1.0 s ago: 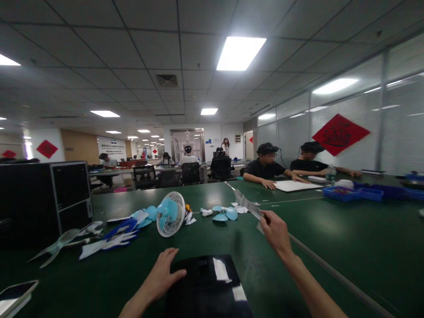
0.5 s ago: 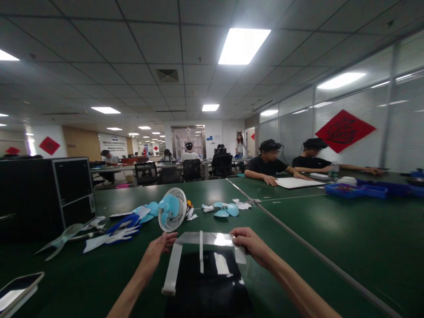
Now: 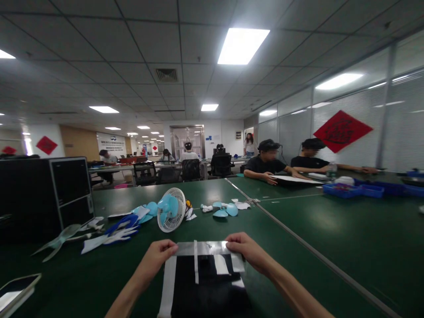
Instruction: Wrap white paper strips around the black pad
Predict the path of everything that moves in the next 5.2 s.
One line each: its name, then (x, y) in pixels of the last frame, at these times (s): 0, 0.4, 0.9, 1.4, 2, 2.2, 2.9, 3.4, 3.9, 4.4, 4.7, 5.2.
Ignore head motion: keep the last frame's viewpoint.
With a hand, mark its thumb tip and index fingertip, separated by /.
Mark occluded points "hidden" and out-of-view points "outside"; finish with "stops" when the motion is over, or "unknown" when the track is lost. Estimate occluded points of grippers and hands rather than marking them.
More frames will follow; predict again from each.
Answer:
white paper strip with three tabs: (198, 248) (207, 283) (206, 286) stops
left hand: (180, 246)/(179, 254) (189, 286)/(182, 290) (186, 288)/(180, 293) (184, 292)/(182, 289) (194, 288)/(209, 293) (192, 289)/(206, 294) (193, 289)/(204, 299) (189, 289)/(204, 297) (189, 290)/(204, 298) (189, 290)/(204, 296) stops
right hand: (226, 246)/(226, 251) (241, 277)/(237, 275) (237, 280)/(234, 280) (238, 280)/(234, 279) (229, 293)/(222, 289) outside/(204, 317) outside outside/(201, 314) outside/(204, 317) outside outside/(203, 317) unknown

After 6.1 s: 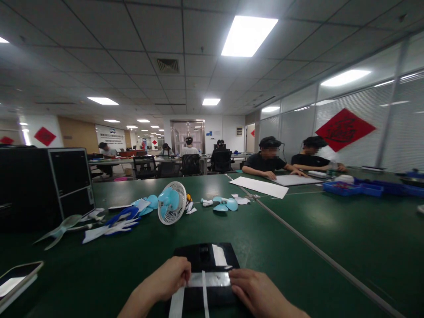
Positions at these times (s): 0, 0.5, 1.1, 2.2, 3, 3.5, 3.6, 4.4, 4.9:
glossy black pad: (205, 281) (205, 281) (207, 279) (320, 282) (336, 290) stops
white paper strip with three tabs: (205, 279) (206, 279) (206, 279) (303, 262) (309, 269) (309, 269) (306, 264) (283, 217) (257, 218)
left hand: (182, 281)/(189, 285) (177, 282)/(184, 286) (161, 247)/(161, 250) (160, 253)/(161, 254) stops
right hand: (233, 287)/(222, 287) (242, 283)/(231, 281) (207, 258)/(204, 247) (322, 254)/(323, 257) unknown

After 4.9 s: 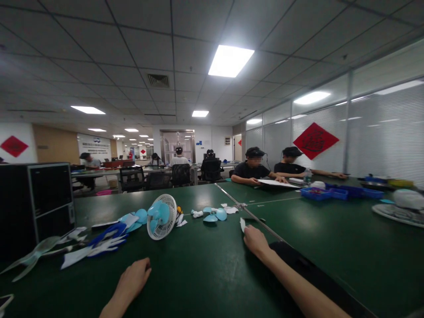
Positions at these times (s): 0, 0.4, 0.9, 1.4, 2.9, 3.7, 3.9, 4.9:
glossy black pad: (299, 277) (299, 277) (299, 277) (296, 282) (200, 282) stops
white paper strip with three tabs: (243, 226) (243, 232) (243, 232) (243, 232) (244, 230) (243, 212) (245, 211) (195, 249)
left hand: (148, 270)/(150, 270) (148, 270)/(150, 270) (149, 271)/(151, 270) (152, 270)/(154, 269) (182, 285)/(177, 261) (181, 279)/(175, 258) (181, 279)/(175, 258) (173, 247)/(175, 251)
right hand: (247, 236)/(245, 236) (269, 245)/(266, 240) (301, 261)/(304, 267) (303, 264)/(302, 266) (244, 242)/(247, 240) (254, 233)/(253, 236) (256, 225)/(254, 228) (223, 253)/(222, 259)

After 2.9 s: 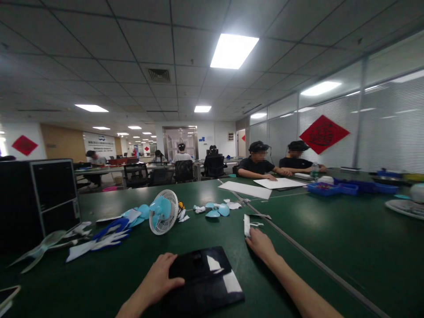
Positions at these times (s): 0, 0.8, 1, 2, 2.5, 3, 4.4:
white paper strip with three tabs: (248, 226) (246, 208) (249, 207) (196, 245) (197, 269) (199, 283) (201, 283)
left hand: (183, 280)/(179, 256) (182, 274)/(177, 253) (183, 275)/(177, 253) (173, 242)/(176, 246) (176, 276)/(174, 278) (174, 295)/(174, 295) (181, 289)/(199, 287)
right hand: (248, 238)/(250, 236) (258, 229)/(257, 233) (260, 221)/(258, 224) (225, 249)/(224, 255) (228, 262)/(230, 264) (230, 273)/(227, 275) (230, 276)/(226, 272)

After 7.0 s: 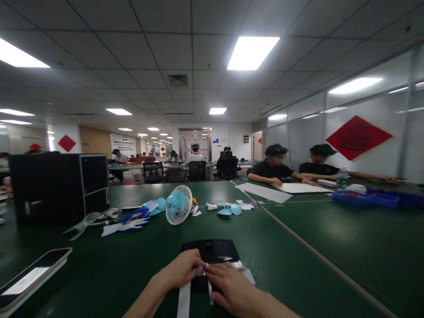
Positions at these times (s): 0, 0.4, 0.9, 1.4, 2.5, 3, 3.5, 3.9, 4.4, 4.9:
glossy black pad: (209, 262) (209, 262) (209, 262) (209, 262) (303, 268) (315, 282) stops
white paper strip with three tabs: (207, 268) (208, 269) (209, 269) (209, 269) (289, 255) (298, 268) (298, 268) (298, 268) (299, 266) (267, 203)
left hand: (200, 270)/(209, 273) (191, 270)/(201, 271) (188, 272)/(194, 273) (190, 267)/(193, 266) (166, 250)/(168, 250) stops
right hand: (211, 300)/(202, 279) (220, 271)/(218, 275) (234, 260)/(238, 270) (226, 252)/(219, 250) (308, 248)/(311, 252) (322, 261)/(327, 266) (347, 306)/(347, 308) (343, 310)/(338, 300) (331, 299)/(326, 305) (285, 220)/(281, 221)

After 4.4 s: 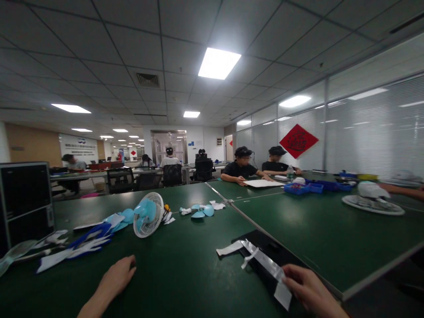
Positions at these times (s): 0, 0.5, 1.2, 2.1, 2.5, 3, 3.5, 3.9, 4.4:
glossy black pad: (270, 264) (270, 264) (270, 264) (273, 268) (221, 279) (175, 285) (178, 279) stops
white paper strip with three tabs: (258, 254) (233, 201) (225, 224) (223, 224) (223, 224) (223, 224) (223, 224) (224, 223) (227, 223)
left hand: (133, 269)/(134, 266) (133, 269)/(135, 266) (133, 269)/(136, 265) (134, 270)/(136, 265) (139, 262)/(139, 261) (162, 282)/(161, 256) (162, 281)/(162, 256) (163, 278)/(160, 255) (162, 276)/(160, 254)
right hand: (279, 276)/(277, 281) (246, 214)/(244, 216) (234, 231)/(234, 230) (274, 247)/(276, 252) (223, 258)/(223, 256) (176, 258)/(174, 249) (223, 232)/(225, 226) (229, 232)/(231, 232) (236, 231)/(234, 231)

